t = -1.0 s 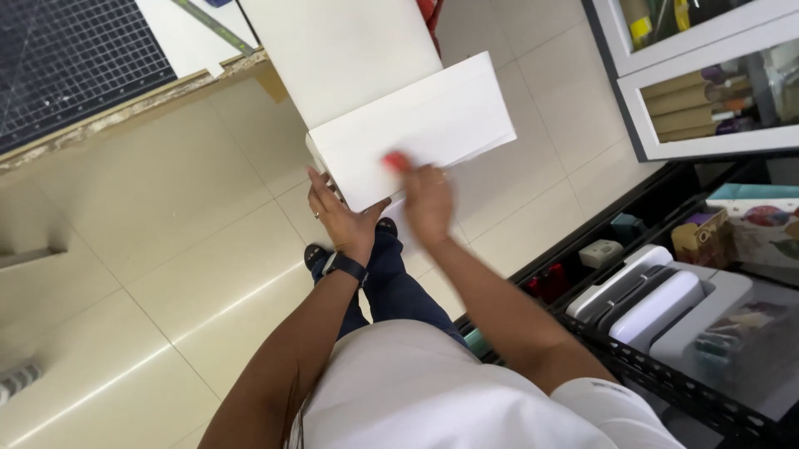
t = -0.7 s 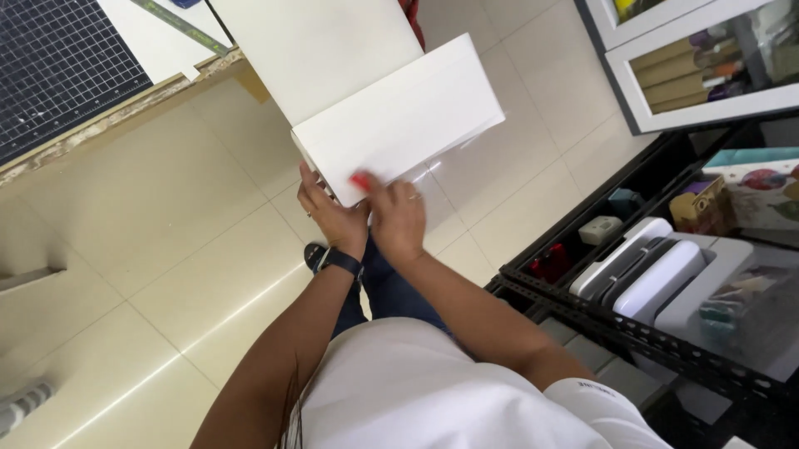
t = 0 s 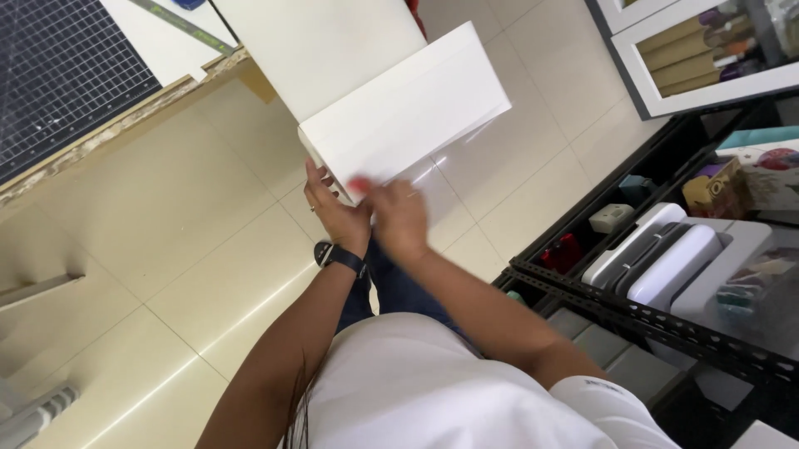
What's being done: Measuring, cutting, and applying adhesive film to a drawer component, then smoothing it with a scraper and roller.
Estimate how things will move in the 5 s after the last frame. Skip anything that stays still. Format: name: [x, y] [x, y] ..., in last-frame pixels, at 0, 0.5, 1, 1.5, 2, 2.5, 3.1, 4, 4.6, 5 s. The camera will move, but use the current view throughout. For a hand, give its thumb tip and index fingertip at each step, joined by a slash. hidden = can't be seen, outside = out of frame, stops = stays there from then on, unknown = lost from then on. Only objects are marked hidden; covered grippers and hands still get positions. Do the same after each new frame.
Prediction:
red plastic scraper: [360, 186] [354, 126] [374, 99] [370, 124] [408, 72] [361, 104] [430, 69] [357, 175] [318, 134] [469, 61]
left hand: [371, 187]/[305, 159] [364, 179]/[307, 155] [399, 179]/[307, 147] [399, 177]/[306, 151] [400, 175]/[309, 150] [398, 175]/[310, 149] [395, 179]/[306, 155] [331, 190]/[310, 161] [326, 184]/[324, 161] [322, 170]/[321, 162]
right hand: [388, 184]/[375, 169] [387, 138]/[380, 121] [388, 99]/[377, 94] [387, 122]/[374, 113] [418, 73]/[410, 62] [374, 104]/[364, 95] [427, 99]/[430, 77] [377, 167]/[358, 157] [341, 136]/[318, 127] [458, 90]/[468, 71]

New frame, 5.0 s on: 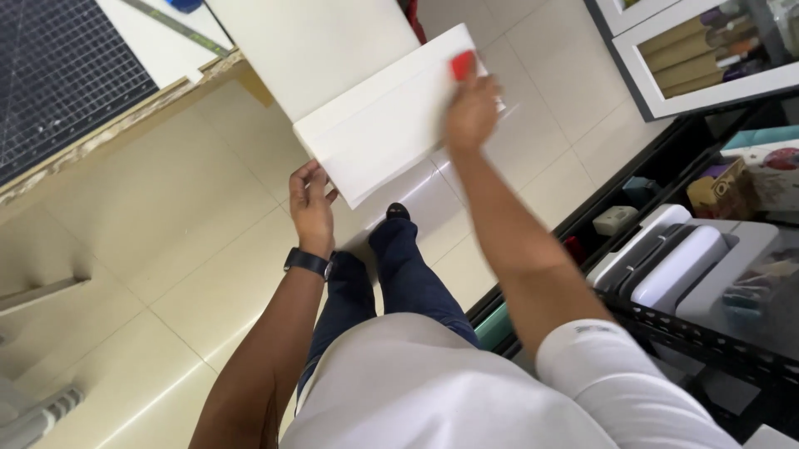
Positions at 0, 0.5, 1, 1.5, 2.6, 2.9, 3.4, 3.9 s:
red plastic scraper: [462, 65] [391, 133] [334, 128] [460, 81] [465, 101] [443, 90] [431, 60] [362, 13]
white drawer component: [399, 115] [405, 114] [409, 105] [402, 114] [360, 136] [365, 139] stops
left hand: [318, 174]/[317, 166] [319, 166]/[316, 159] [317, 159]/[318, 155] [324, 164]/[313, 160] [410, 161]/[408, 133] [412, 164]/[409, 136] [415, 164]/[411, 134] [418, 161]/[411, 133]
right hand: [453, 93]/[461, 74] [413, 162]/[401, 139] [363, 142]/[358, 122] [457, 112]/[464, 88] [466, 116]/[466, 88] [457, 87]/[445, 80] [447, 69]/[434, 58] [375, 21]/outside

